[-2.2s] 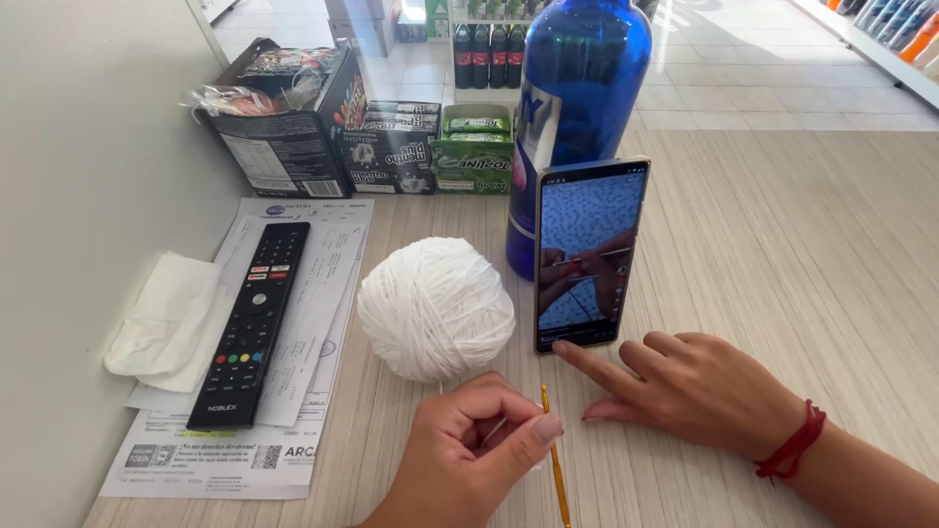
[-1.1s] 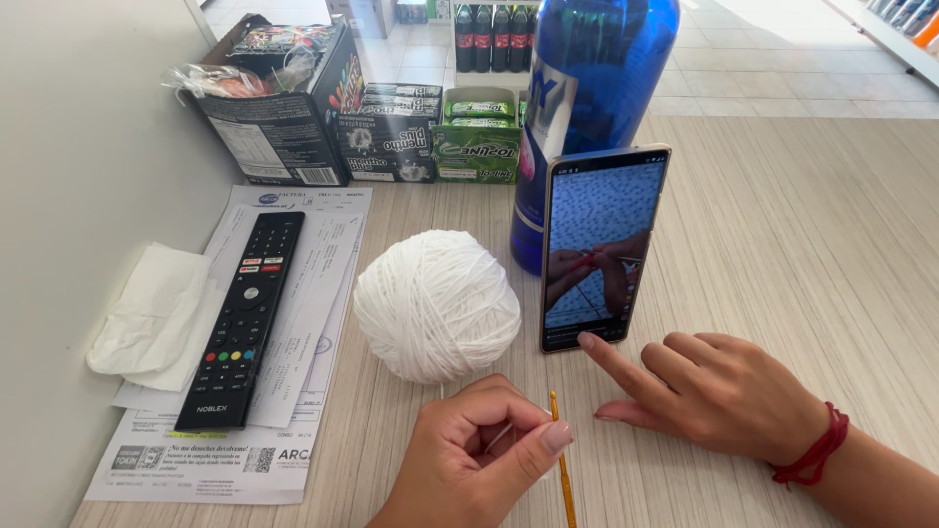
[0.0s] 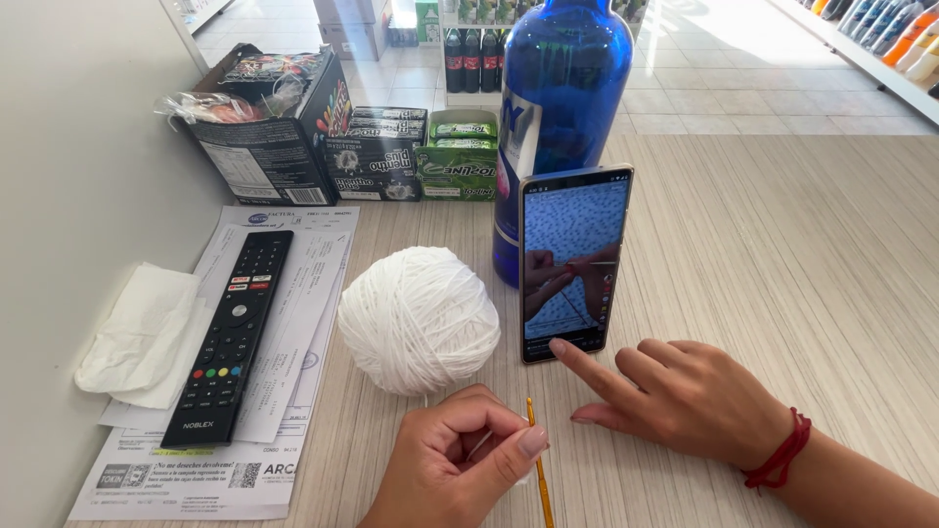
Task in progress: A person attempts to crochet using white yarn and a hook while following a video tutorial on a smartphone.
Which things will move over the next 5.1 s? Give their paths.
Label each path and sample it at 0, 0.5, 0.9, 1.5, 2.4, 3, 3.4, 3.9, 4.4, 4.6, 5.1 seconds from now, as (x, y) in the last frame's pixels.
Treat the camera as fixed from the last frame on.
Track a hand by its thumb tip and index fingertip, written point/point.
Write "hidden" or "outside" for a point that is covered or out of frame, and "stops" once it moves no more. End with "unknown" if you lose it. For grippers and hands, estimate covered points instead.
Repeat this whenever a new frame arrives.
right hand: (576, 415)/(560, 350) (575, 425)/(548, 354) (577, 429)/(553, 361) (584, 359)/(605, 227) (578, 429)/(550, 353) (578, 433)/(550, 362) (578, 432)/(548, 355) (578, 432)/(543, 356) (578, 439)/(549, 369) (577, 432)/(555, 375) (606, 481)/(596, 435)

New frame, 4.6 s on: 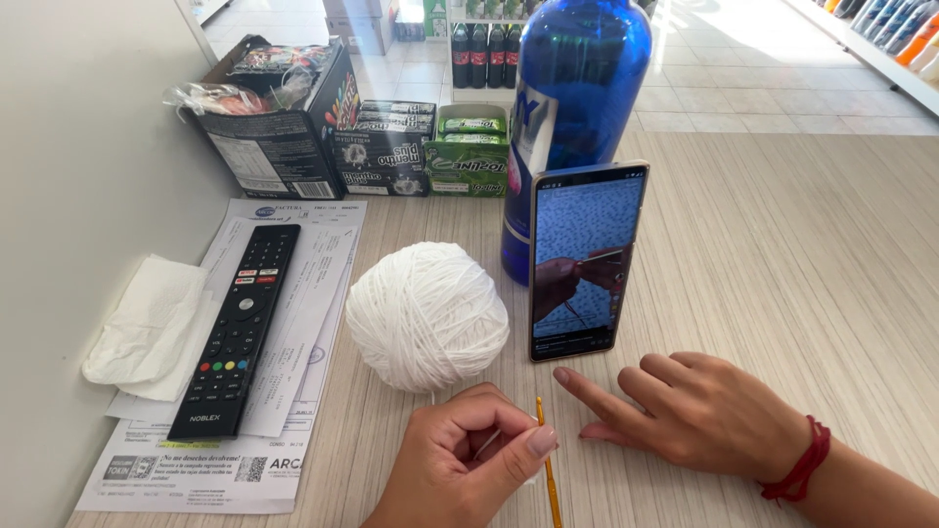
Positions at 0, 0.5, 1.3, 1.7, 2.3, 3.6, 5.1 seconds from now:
gold crochet hook: (550, 475) (556, 483) outside (679, 499) (682, 479) (670, 457) (661, 462)
white yarn crochet chain: (490, 441) (491, 442) hidden hidden (610, 442) (614, 452) (612, 454)
left hand: (552, 436)/(538, 451) (553, 431)/(544, 450) (645, 461)/(634, 477) (636, 470)/(652, 460) (619, 464)/(620, 452) (613, 463)/(611, 453) (609, 464)/(613, 454)
right hand: (585, 434)/(563, 375) (615, 484)/(605, 437) (623, 485)/(625, 470) (637, 475)/(622, 425) (641, 478)/(612, 443) (642, 457)/(605, 434) (642, 465)/(606, 439)

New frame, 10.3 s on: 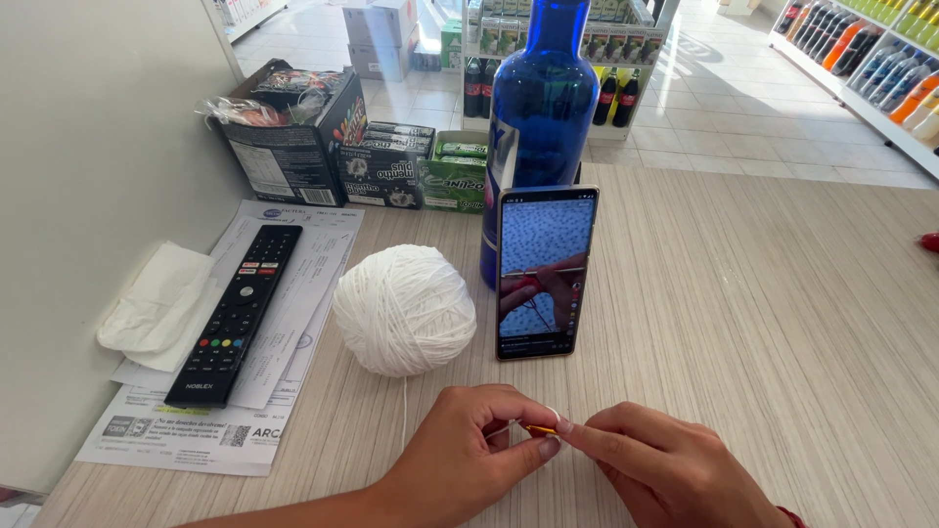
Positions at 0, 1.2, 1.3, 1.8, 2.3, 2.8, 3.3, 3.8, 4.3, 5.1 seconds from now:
gold crochet hook: (602, 441) (595, 442) (589, 448) (605, 465) (598, 465) (594, 432) (619, 444) (617, 444) (603, 441) (642, 416)
white yarn crochet chain: (556, 433) (550, 453) (547, 458) (548, 468) (547, 469) (543, 443) (548, 428) (534, 420) (550, 406) (548, 422)
left hand: (559, 443)/(568, 431) (562, 432)/(565, 437) (563, 435)/(565, 440) (563, 440)/(566, 452) (565, 442)/(565, 453) (556, 418)/(560, 429) (560, 431)/(567, 414) (541, 417)/(550, 391) (542, 412)/(551, 388) (545, 423)/(569, 418)
right hand: (590, 457)/(562, 425) (576, 447)/(562, 419) (576, 439)/(567, 394) (546, 369)/(534, 304) (548, 365)/(543, 308) (571, 444)/(561, 412) (592, 446)/(558, 413) (595, 441)/(565, 418) (590, 437)/(566, 395) (630, 413)/(593, 411)

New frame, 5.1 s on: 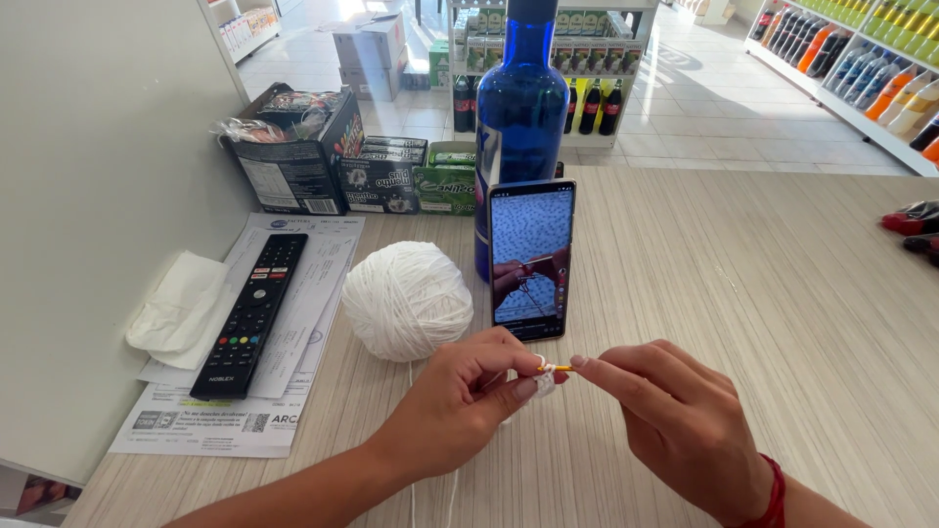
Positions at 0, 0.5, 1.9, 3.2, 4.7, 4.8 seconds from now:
gold crochet hook: (624, 368) (638, 365) (591, 391) (644, 368) (601, 392) (604, 393)
white yarn crochet chain: (543, 383) (537, 398) (538, 364) (539, 408) (540, 374) (542, 371)
left hand: (541, 384)/(562, 378) (531, 391)/(548, 399) (528, 376)/(540, 343) (540, 402)/(550, 410) (526, 383)/(553, 347) (531, 381)/(552, 347)
right hand: (614, 368)/(581, 366) (618, 373)/(590, 377) (588, 390)/(557, 358) (628, 381)/(593, 376) (597, 390)/(564, 363) (598, 393)/(563, 369)

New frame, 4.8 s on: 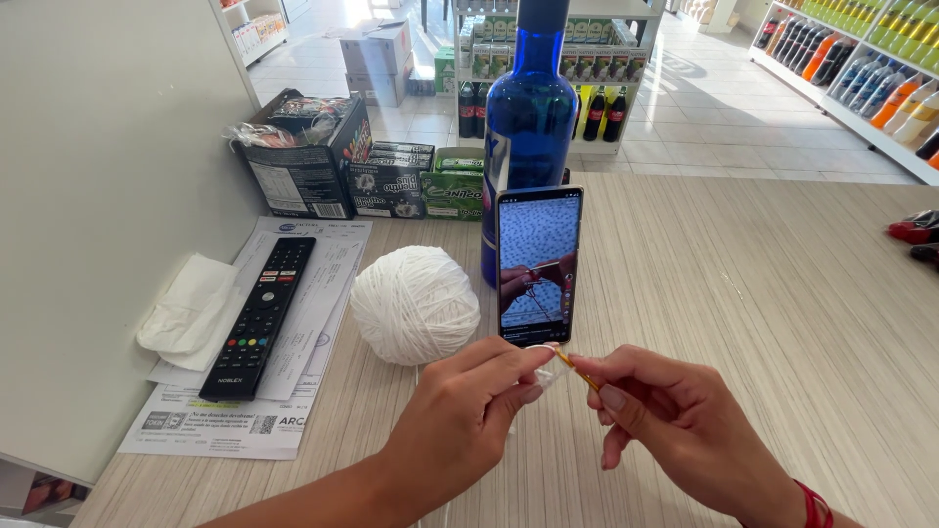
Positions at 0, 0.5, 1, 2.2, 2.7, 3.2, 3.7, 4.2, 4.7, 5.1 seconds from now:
gold crochet hook: (607, 396) (606, 403) (628, 393) (651, 417) (628, 410) (624, 411) (621, 414) (611, 416) (602, 407) (607, 416)
white yarn crochet chain: (546, 374) (548, 371) (553, 398) (551, 460) (562, 423) (558, 420) (555, 420) (546, 389) (555, 379) (555, 386)
left hand: (535, 383)/(556, 350) (525, 379)/(555, 345) (549, 406)/(575, 370) (540, 473)/(567, 456) (543, 447)/(575, 417) (562, 401)/(564, 394) (569, 412)/(577, 393) (553, 385)/(546, 351) (556, 381)/(551, 338) (566, 398)/(567, 371)
right hand: (601, 396)/(567, 372) (601, 398)/(568, 368) (617, 389)/(587, 368) (625, 417)/(578, 425) (624, 412)/(565, 398) (607, 416)/(561, 392) (601, 412)/(560, 395) (591, 406)/(556, 395) (592, 405)/(564, 378) (594, 402)/(562, 384)

